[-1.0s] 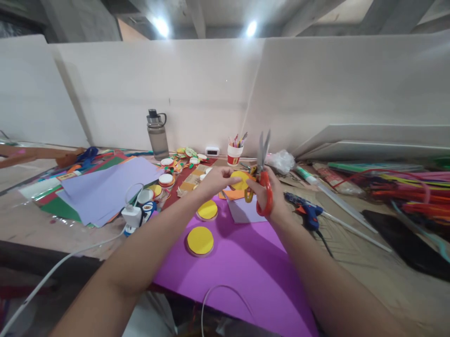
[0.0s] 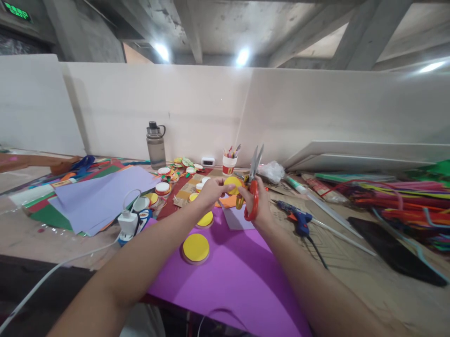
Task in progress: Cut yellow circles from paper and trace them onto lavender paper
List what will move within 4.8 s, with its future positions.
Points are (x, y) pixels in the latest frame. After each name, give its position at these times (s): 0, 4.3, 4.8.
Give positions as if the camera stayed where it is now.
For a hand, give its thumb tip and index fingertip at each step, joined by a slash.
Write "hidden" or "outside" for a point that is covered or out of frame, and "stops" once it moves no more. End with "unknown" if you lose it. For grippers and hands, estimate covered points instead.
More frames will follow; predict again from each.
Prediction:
yellow paper circle: (233, 185) (223, 171) (219, 172)
left hand: (237, 187)/(234, 188) (228, 172)/(222, 171) (224, 173)/(221, 170)

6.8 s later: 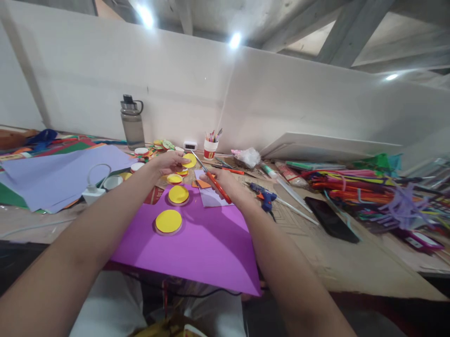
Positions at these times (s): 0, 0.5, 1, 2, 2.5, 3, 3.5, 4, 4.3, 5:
red and yellow handled scissors: hidden (215, 172) (214, 182) (216, 174) (215, 176) (216, 176) (221, 177) (218, 201) (217, 205) (218, 205)
yellow paper circle: (188, 161) (189, 160) (187, 155) (192, 159) (193, 162) (193, 163) (189, 157) (185, 154) (188, 159) (196, 168)
orange paper circle: hidden hidden hidden hidden hidden hidden hidden hidden (196, 158) (205, 170)
left hand: (192, 163)/(188, 160) (192, 161)/(191, 158) (189, 157)/(187, 155) (195, 164)/(197, 158) (195, 166)/(197, 161) (195, 166)/(197, 161) (192, 159)/(191, 157) (187, 152)/(184, 154) (191, 158)/(189, 155) (198, 168)/(196, 164)

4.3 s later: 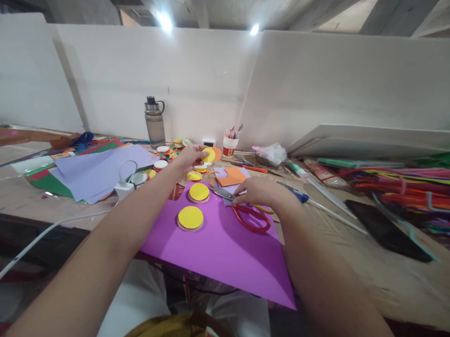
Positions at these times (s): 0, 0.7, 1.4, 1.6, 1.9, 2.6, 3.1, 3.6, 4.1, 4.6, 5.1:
yellow paper circle: (208, 154) (216, 164) hidden hidden hidden (212, 166) stops
orange paper circle: (216, 154) (226, 166) (226, 168) (226, 168) (227, 167) (232, 162) (231, 158) stops
small stack of yellow paper circles: (195, 176) (195, 176) (195, 176) (195, 176) (196, 176) (228, 157) (230, 157) (230, 162) stops
left hand: (211, 154)/(209, 150) (219, 163)/(216, 160) (200, 156)/(193, 159) (201, 167)/(196, 164) (191, 171)/(192, 165) (227, 157)/(226, 159) (224, 157)/(225, 161) (228, 165)/(226, 163) (231, 169)/(230, 168) (229, 156)/(228, 163) (230, 154)/(228, 161)
right hand: (234, 202)/(236, 201) (223, 175)/(222, 160) (230, 169)/(228, 162) (230, 169)/(228, 164) (230, 169)/(231, 165) (237, 161)/(241, 159) (237, 158)/(239, 156) (233, 163)/(235, 160) (237, 163)/(237, 162) (237, 161)/(239, 161) (236, 161)/(238, 158)

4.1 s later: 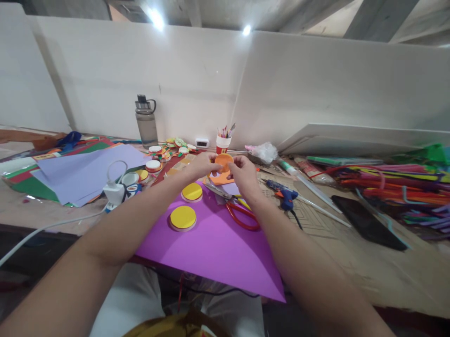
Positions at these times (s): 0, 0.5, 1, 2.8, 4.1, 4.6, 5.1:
yellow paper circle: (207, 168) (207, 168) (207, 167) (192, 156) (230, 173) (227, 162) (226, 162)
orange paper circle: (224, 161) (224, 161) (225, 158) (187, 174) hidden hidden hidden
small stack of yellow paper circles: (224, 163) (224, 163) (225, 160) (187, 177) hidden hidden hidden
orange paper sheet with cutout: (222, 179) (222, 179) (222, 179) (222, 176) (223, 172) (220, 154) (220, 149)
left hand: (223, 169)/(223, 168) (221, 156)/(220, 163) (222, 154)/(221, 161) (199, 144)/(199, 150) (215, 185)/(211, 182) (220, 169)/(214, 169) (223, 165)/(220, 163)
right hand: (229, 163)/(229, 161) (229, 161)/(232, 160) (229, 160)/(231, 158) (228, 173)/(229, 176) (231, 171)/(233, 173) (232, 163)/(234, 165) (228, 162)/(233, 164)

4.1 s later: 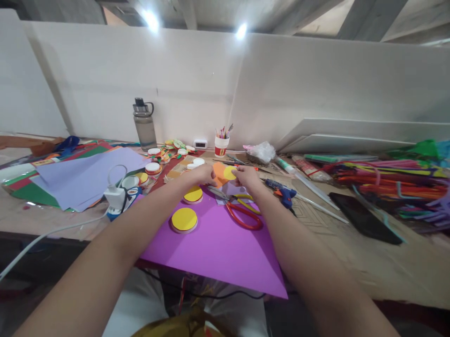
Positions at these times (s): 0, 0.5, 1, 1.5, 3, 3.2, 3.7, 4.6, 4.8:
yellow paper circle: (229, 173) (226, 163) (225, 163) (224, 162) (240, 152) (239, 150) (236, 153) (231, 157) (230, 158)
orange paper sheet with cutout: (223, 173) (219, 155) (218, 151) (218, 152) (225, 160) (224, 158) stops
left hand: (215, 186)/(211, 182) (219, 170)/(214, 170) (223, 166)/(220, 164) (221, 166)/(218, 164) (213, 157)/(213, 154) (214, 157)/(211, 152) (213, 157)/(212, 151) (225, 163)/(221, 150) (224, 162)/(221, 153)
right hand: (231, 171)/(232, 173) (231, 164)/(233, 165) (228, 163)/(232, 164) (228, 164)/(231, 164) (243, 155)/(244, 157) (245, 152)/(247, 154) (238, 154)/(242, 158) (233, 159)/(240, 155) (232, 159)/(235, 155)

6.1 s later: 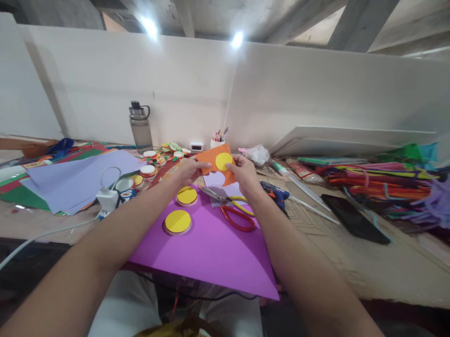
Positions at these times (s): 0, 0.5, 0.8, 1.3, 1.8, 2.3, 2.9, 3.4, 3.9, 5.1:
red and yellow handled scissors: (227, 202) (227, 202) (227, 202) (227, 202) (227, 202) (227, 202) (227, 202) (227, 202) (227, 202) (230, 159)
yellow paper circle: (224, 162) (220, 165) (214, 174) (217, 169) (216, 164) (217, 165) (218, 163) (218, 164) (212, 160) (186, 143)
orange paper sheet with cutout: (216, 161) (213, 167) (208, 177) (211, 173) (213, 167) (214, 168) (214, 168) (213, 168) (212, 165) (189, 148)
left hand: (213, 165)/(214, 159) (208, 151)/(210, 154) (213, 168)/(212, 164) (217, 168)/(216, 165) (216, 163)/(216, 160) (217, 162)/(217, 159) (207, 148)/(218, 157) (216, 163)/(217, 159) (213, 160)/(211, 157) (188, 144)/(185, 141)
right hand: (226, 164)/(226, 158) (223, 168)/(222, 163) (219, 175)/(216, 171) (221, 168)/(222, 163) (221, 163)/(227, 158) stops

